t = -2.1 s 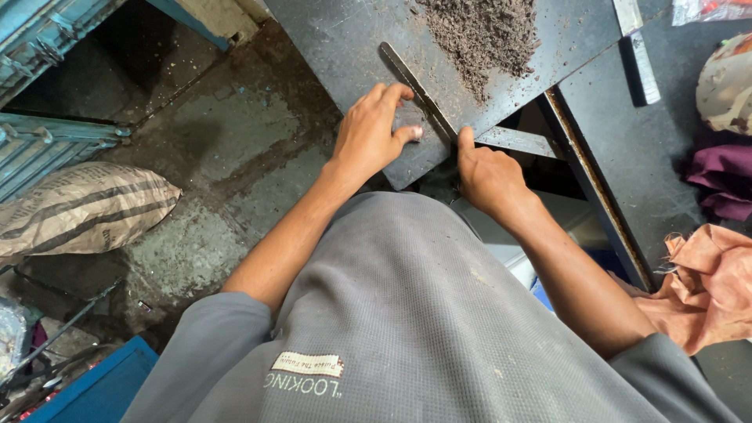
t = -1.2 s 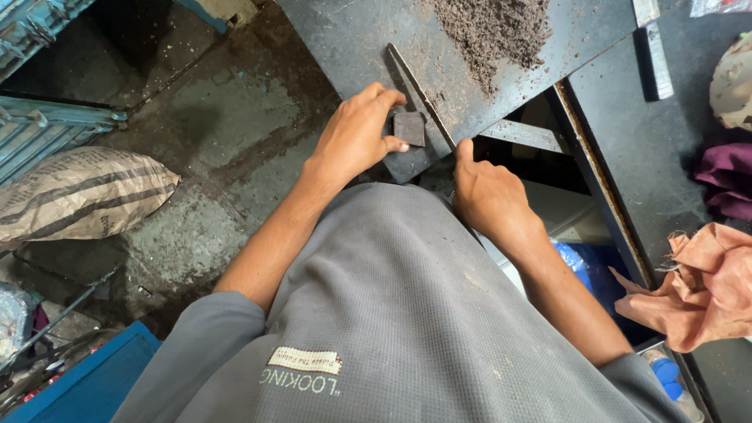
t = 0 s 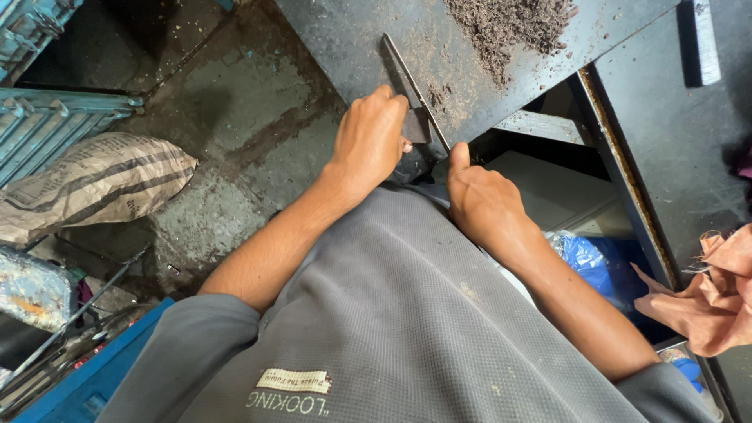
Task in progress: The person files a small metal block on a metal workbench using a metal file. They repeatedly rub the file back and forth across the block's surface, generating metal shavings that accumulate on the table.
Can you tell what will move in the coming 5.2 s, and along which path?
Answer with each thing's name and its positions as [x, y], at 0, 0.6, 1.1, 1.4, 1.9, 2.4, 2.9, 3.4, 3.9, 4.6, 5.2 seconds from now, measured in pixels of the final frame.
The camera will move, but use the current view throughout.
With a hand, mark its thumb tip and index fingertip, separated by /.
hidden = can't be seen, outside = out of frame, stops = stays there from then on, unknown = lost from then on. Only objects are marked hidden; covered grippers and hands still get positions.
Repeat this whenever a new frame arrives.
long flat metal file blade: [421, 99] [416, 103] [421, 91] [423, 92] [426, 85] [419, 86] [413, 78] [412, 78] [420, 88] [412, 94] [396, 95]
small dark brown block: [414, 126] [412, 126] [410, 125] [412, 127] [410, 123] [408, 121] [408, 118] [410, 117] [414, 135] [403, 126] [398, 129]
left hand: [405, 138]/[393, 120] [405, 140]/[389, 122] [403, 141]/[385, 121] [402, 142]/[386, 120] [404, 141]/[389, 117] [407, 142]/[391, 110] [410, 143]/[393, 105] [413, 139]/[394, 110] [415, 154]/[398, 119] [408, 136]/[404, 109] [403, 131]/[400, 116]
right hand: [463, 192]/[467, 170] [467, 179]/[467, 163] [485, 170]/[482, 147] [487, 170]/[485, 147] [490, 154]/[489, 132] [473, 157]/[471, 131] [459, 160]/[463, 137] [461, 159]/[465, 131] [463, 160]/[474, 141] [456, 171]/[465, 161] [447, 171]/[452, 163]

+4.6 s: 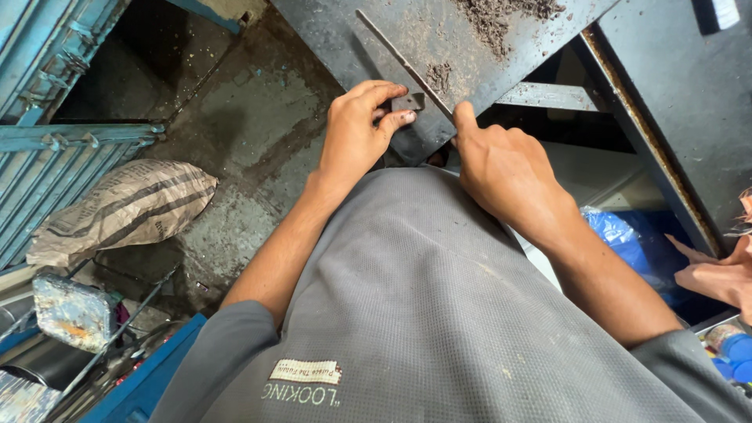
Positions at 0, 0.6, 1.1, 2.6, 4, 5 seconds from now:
long flat metal file blade: [410, 71] [398, 75] [394, 86] [393, 74] [385, 67] [400, 73]
small dark brown block: [407, 105] [402, 109] [399, 111] [395, 106] [393, 103] [391, 95]
left hand: [412, 114]/[405, 87] [407, 110]/[403, 96] [404, 111]/[396, 100] [402, 105]/[395, 90] [400, 102]/[391, 90] [399, 99]/[385, 88]
right hand: [463, 144]/[472, 132] [458, 146]/[462, 138] [462, 154]/[464, 139] [437, 150]/[453, 133] [426, 134]/[441, 118] [444, 150]/[456, 121]

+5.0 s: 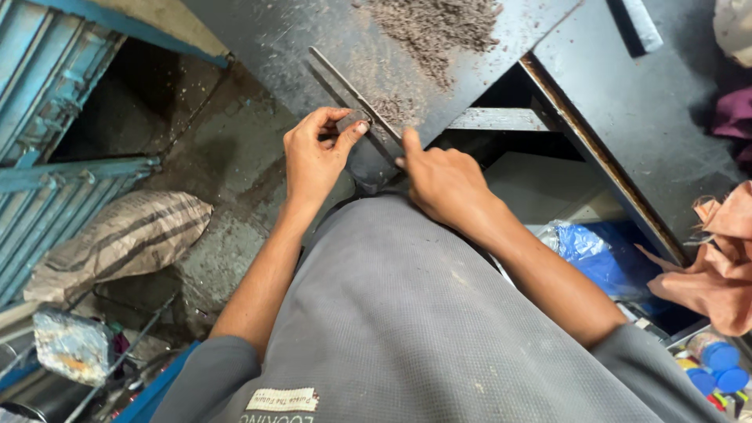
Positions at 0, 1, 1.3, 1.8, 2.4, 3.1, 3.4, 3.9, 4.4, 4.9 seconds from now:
long flat metal file blade: [361, 100] [371, 99] [365, 100] [362, 107] [354, 104] [363, 106] [358, 99] [360, 104] [354, 101] [395, 40]
small dark brown block: [353, 121] [353, 135] [353, 137] [352, 140] [356, 142] [357, 142] [362, 138] stops
left hand: [360, 125]/[347, 115] [364, 142]/[353, 122] [362, 159]/[354, 134] [351, 146]/[349, 121] [352, 145]/[357, 127] [358, 143]/[356, 124] [359, 141]/[353, 120] [356, 143]/[354, 119] [354, 144]/[348, 123] [374, 155]/[354, 117]
right hand: [407, 171]/[418, 144] [418, 153]/[432, 140] [410, 152]/[423, 143] [421, 168]/[423, 159] [413, 170]/[414, 156] [421, 180]/[418, 155] [414, 175]/[413, 149] [417, 184]/[417, 161] [404, 173]/[406, 157] [442, 107]/[453, 83]

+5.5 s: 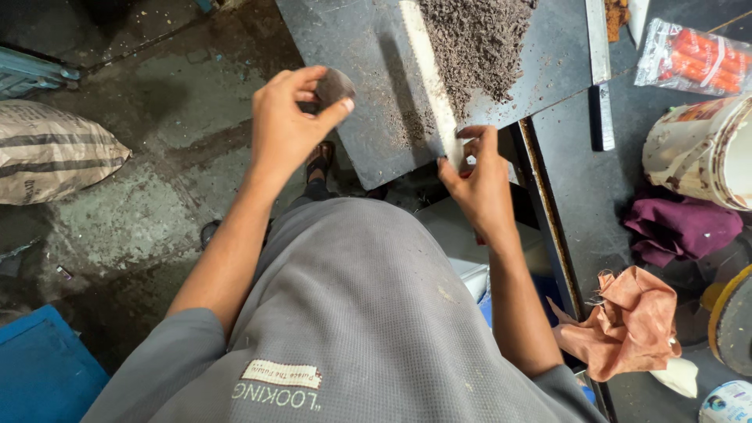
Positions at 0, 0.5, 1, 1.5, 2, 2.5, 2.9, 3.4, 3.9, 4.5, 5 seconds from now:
long flat metal file blade: [434, 88] [412, 115] [385, 125] [418, 102] [412, 103] [394, 112] [383, 109] [377, 109] [368, 88] [361, 90] [373, 100]
small dark brown block: [335, 89] [299, 85] [327, 96] [366, 122] [369, 125] [369, 124] [371, 125] [371, 128] stops
left hand: [345, 105]/[325, 70] [301, 96]/[289, 76] [336, 114]/[315, 78] [372, 144]/[380, 95] [367, 140]/[366, 110] [368, 138]/[363, 113] [364, 131]/[365, 113] [358, 128]/[365, 118] [353, 130]/[368, 119] stops
right hand: [442, 159]/[463, 137] [450, 165]/[450, 156] [428, 176]/[430, 166] [444, 155]/[451, 147] [433, 162]/[451, 136] [415, 174]/[430, 152] [422, 169]/[424, 165] [418, 177]/[420, 166] [407, 161]/[410, 154] [404, 170]/[407, 161] [401, 177]/[415, 167]

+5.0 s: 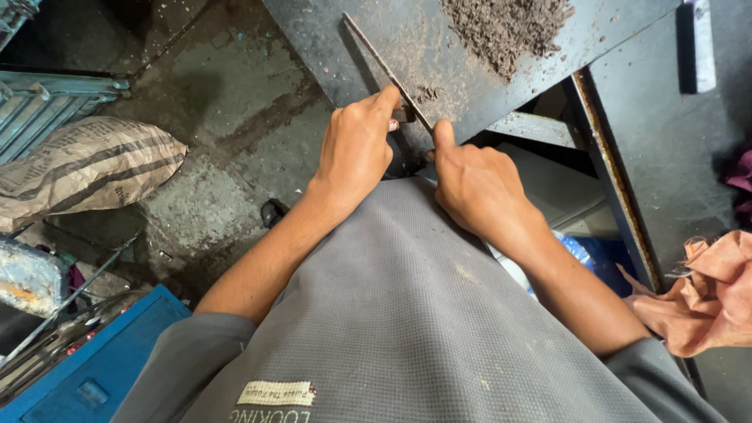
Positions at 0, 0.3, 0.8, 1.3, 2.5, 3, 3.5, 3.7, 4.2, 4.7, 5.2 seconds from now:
long flat metal file blade: [392, 79] [379, 62] [393, 83] [378, 55] [445, 63] [454, 59] [446, 67] [446, 64] [444, 67] [445, 84] [445, 94]
small dark brown block: [399, 114] [401, 113] [396, 111] [393, 110] [386, 103] [382, 100] [380, 100] [378, 97] [354, 86] [357, 76] [359, 72]
left hand: [375, 124]/[391, 105] [376, 125]/[391, 104] [379, 118]/[387, 102] [379, 117]/[386, 99] [389, 111]/[380, 96] [388, 107]/[378, 93] [385, 106]/[375, 90] [382, 106]/[372, 90] [362, 91]/[347, 80] [357, 78]/[341, 70] [362, 75]/[347, 72]
right hand: [436, 162]/[451, 148] [429, 136]/[433, 127] [441, 165]/[452, 152] [410, 124]/[424, 119] [466, 134]/[488, 128] [482, 129]/[505, 126] [470, 136]/[488, 133] [470, 135]/[488, 131] [473, 135]/[495, 131] [470, 154]/[492, 146] [463, 170]/[484, 164]

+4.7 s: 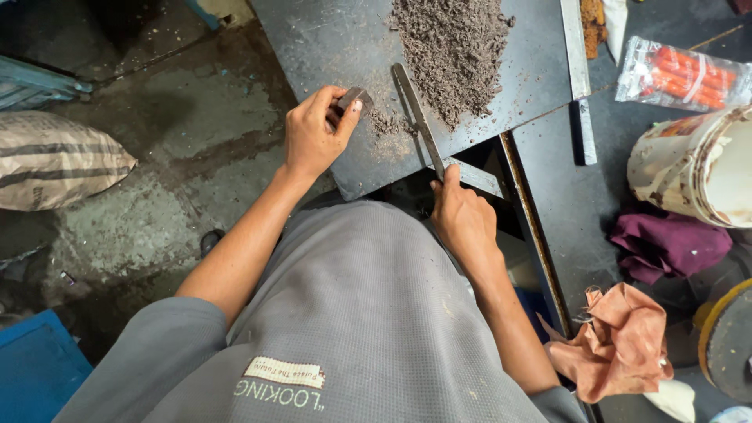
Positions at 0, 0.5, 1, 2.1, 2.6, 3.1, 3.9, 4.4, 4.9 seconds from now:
long flat metal file blade: [422, 126] [419, 135] [415, 124] [390, 125] [382, 128] [378, 127] [369, 123] stops
small dark brown block: [356, 102] [359, 99] [352, 100] [348, 133] [358, 139] [356, 144] [366, 148] hidden hidden
left hand: [356, 103]/[344, 95] [362, 101]/[349, 97] [357, 94]/[344, 90] [350, 144]/[348, 121] [346, 157]/[351, 119] [350, 167]/[352, 124] [353, 151]/[359, 132] [353, 150]/[360, 138] [352, 151]/[361, 138]
right hand: [434, 184]/[452, 181] [427, 197]/[444, 195] [423, 181]/[442, 179] [409, 184]/[426, 186] [410, 194]/[424, 191] [424, 211]/[426, 194] [406, 192]/[411, 189] [404, 197]/[410, 189] [405, 191]/[410, 189]

